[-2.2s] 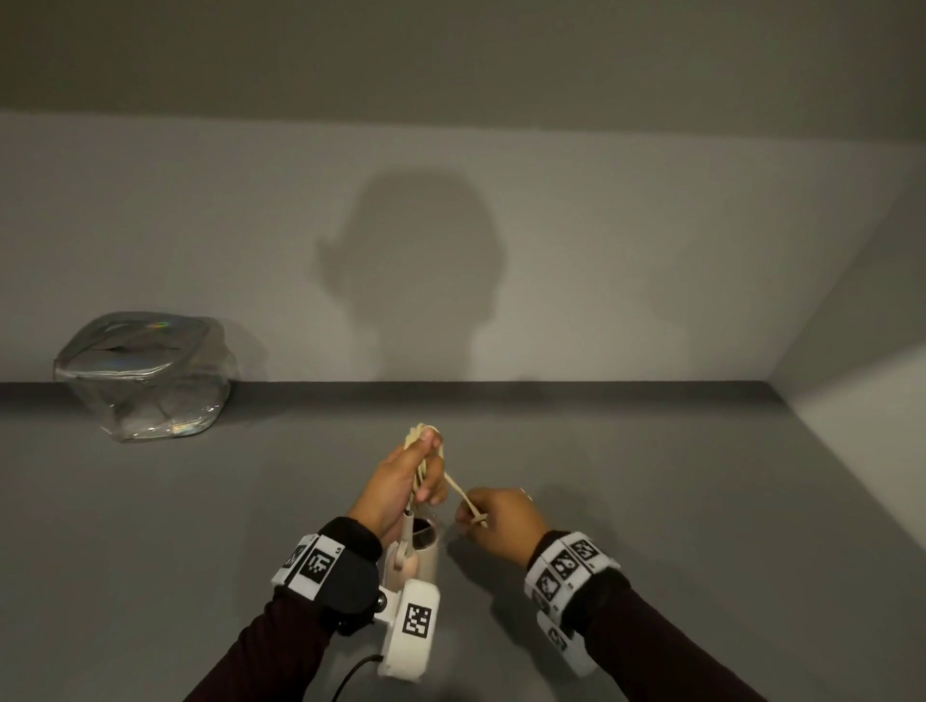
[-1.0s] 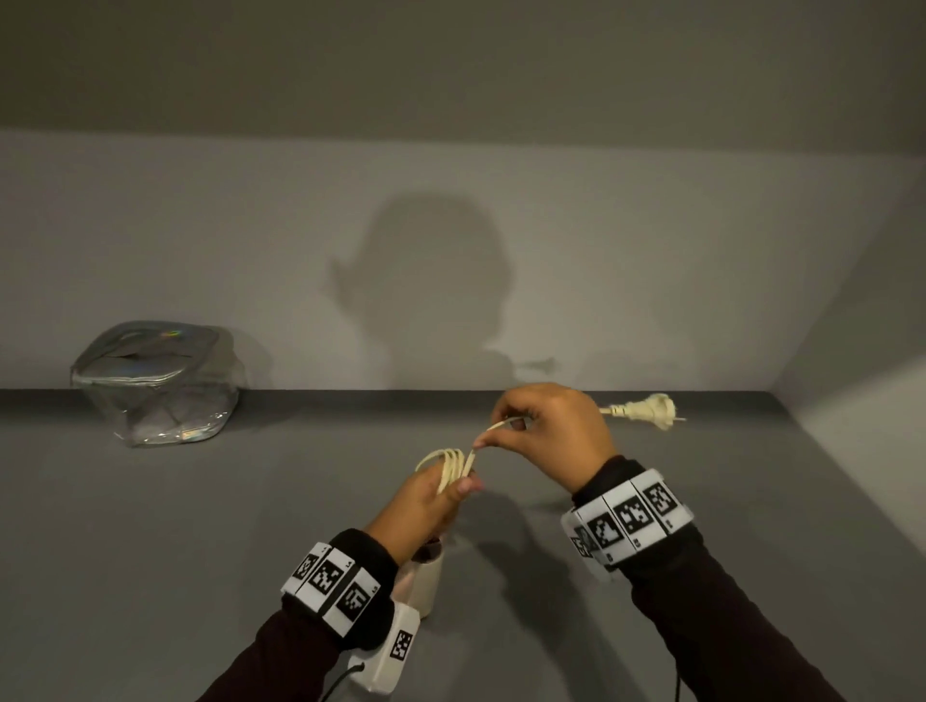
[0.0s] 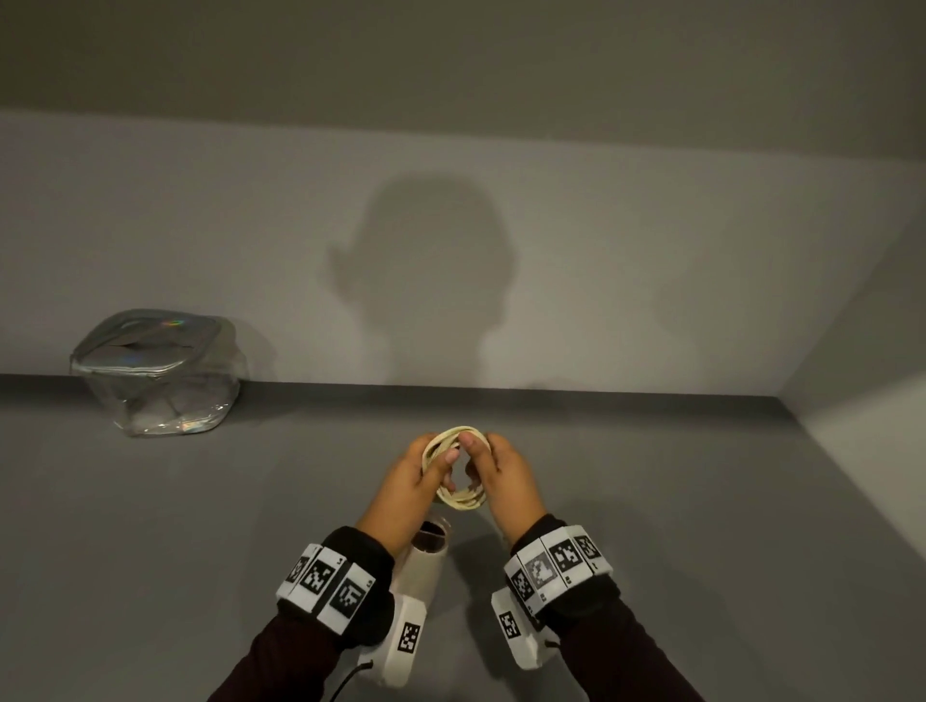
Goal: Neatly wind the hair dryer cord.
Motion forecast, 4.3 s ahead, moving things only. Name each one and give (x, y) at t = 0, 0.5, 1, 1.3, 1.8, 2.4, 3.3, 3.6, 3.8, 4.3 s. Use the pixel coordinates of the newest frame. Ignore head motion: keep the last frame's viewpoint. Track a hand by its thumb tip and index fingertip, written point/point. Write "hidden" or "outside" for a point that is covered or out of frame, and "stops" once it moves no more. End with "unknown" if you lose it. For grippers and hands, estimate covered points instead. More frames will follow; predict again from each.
left hand: (454, 448)/(461, 446) (429, 434)/(443, 446) (446, 445)/(460, 455) (450, 447)/(464, 454) (449, 434)/(461, 434) (439, 433)/(446, 436) (454, 446)/(472, 451) (455, 444)/(471, 446) stops
right hand: (462, 433)/(458, 449) (499, 518)/(491, 523) (512, 443)/(498, 439) (501, 448)/(483, 443) (450, 486)/(459, 452) (524, 545)/(494, 531) (509, 455)/(499, 456) (498, 467)/(472, 465) (487, 465)/(468, 465) (483, 518)/(471, 503)

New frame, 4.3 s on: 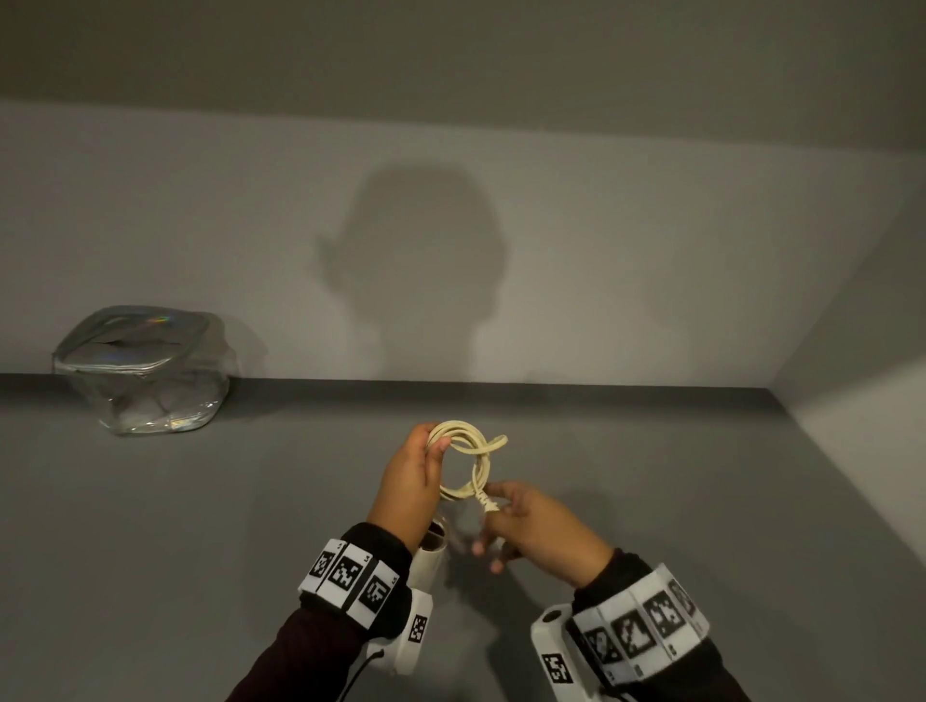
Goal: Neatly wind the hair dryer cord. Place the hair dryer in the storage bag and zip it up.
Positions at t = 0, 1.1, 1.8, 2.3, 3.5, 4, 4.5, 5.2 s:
white and pink hair dryer with cord: (428, 557) (438, 538) (419, 565) (419, 565) (419, 565) (420, 567) (422, 570) (483, 364)
clear storage bag with holographic lid: (145, 369) (145, 369) (145, 369) (145, 369) hidden (303, 480) (324, 489) (346, 508)
left hand: (445, 434)/(456, 431) (480, 423)/(486, 440) (575, 521)/(564, 518) unknown
right hand: (478, 514)/(466, 499) (571, 498)/(564, 490) (638, 578)/(630, 567) unknown

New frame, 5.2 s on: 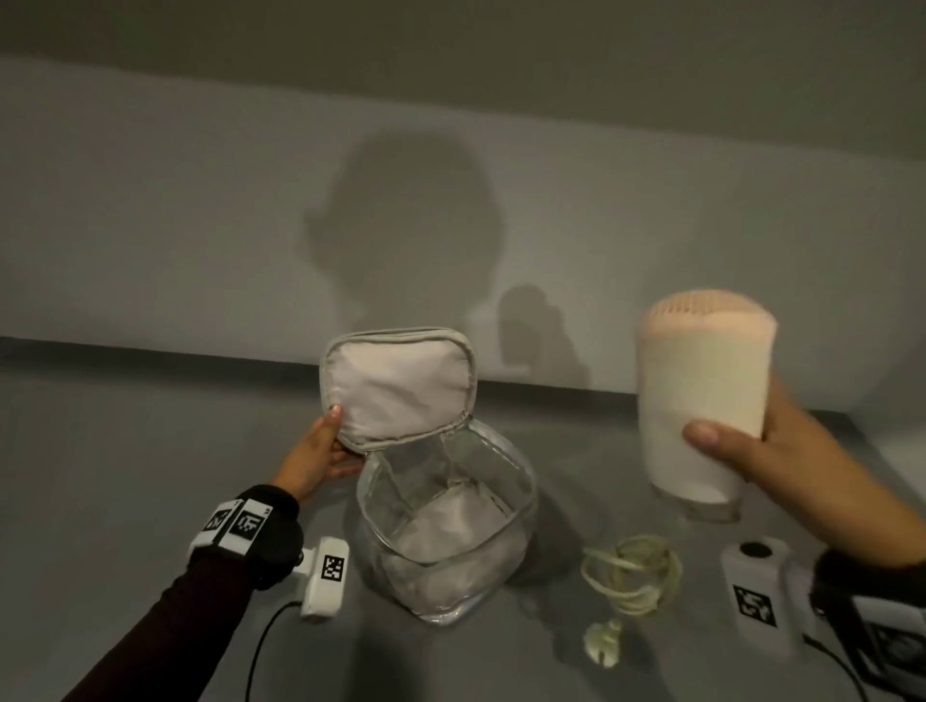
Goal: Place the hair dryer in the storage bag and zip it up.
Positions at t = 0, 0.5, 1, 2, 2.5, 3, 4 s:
white and pink hair dryer with cord: (705, 398) (595, 331) (425, 515) hidden hidden hidden hidden
clear storage bag with holographic lid: (446, 514) (450, 518) (455, 528) (464, 532) (464, 520) (472, 520) hidden
left hand: (341, 404)/(357, 404) (352, 404)/(368, 407) (365, 407)/(379, 409) (389, 461)/(399, 440) (378, 545)/(381, 547) (460, 505)/(461, 453) unknown
right hand: (710, 452)/(686, 334) (554, 360)/(590, 300) (430, 565)/(435, 459) (486, 444)/(504, 459) (507, 428)/(524, 461) (536, 448)/(523, 445) unknown

